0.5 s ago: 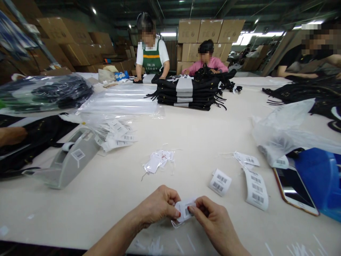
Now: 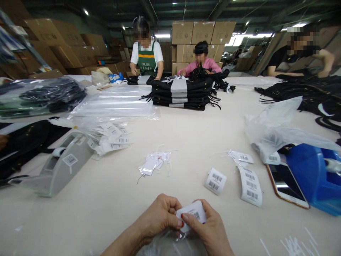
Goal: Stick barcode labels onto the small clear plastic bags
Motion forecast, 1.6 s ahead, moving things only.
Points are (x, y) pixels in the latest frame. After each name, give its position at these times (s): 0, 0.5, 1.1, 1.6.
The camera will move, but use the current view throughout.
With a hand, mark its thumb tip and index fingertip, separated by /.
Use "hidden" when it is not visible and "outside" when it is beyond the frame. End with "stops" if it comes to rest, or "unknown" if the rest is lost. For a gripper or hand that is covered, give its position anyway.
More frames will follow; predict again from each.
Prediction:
small clear bag with white barcode tag: (190, 215) (193, 217) (184, 220) (191, 213)
left hand: (184, 226)/(183, 218) (187, 225)/(185, 216) (192, 220)/(190, 215) (197, 214)/(197, 210)
right hand: (186, 210)/(192, 213) (190, 221)/(194, 205) (195, 213)/(190, 209) (192, 216)/(193, 205)

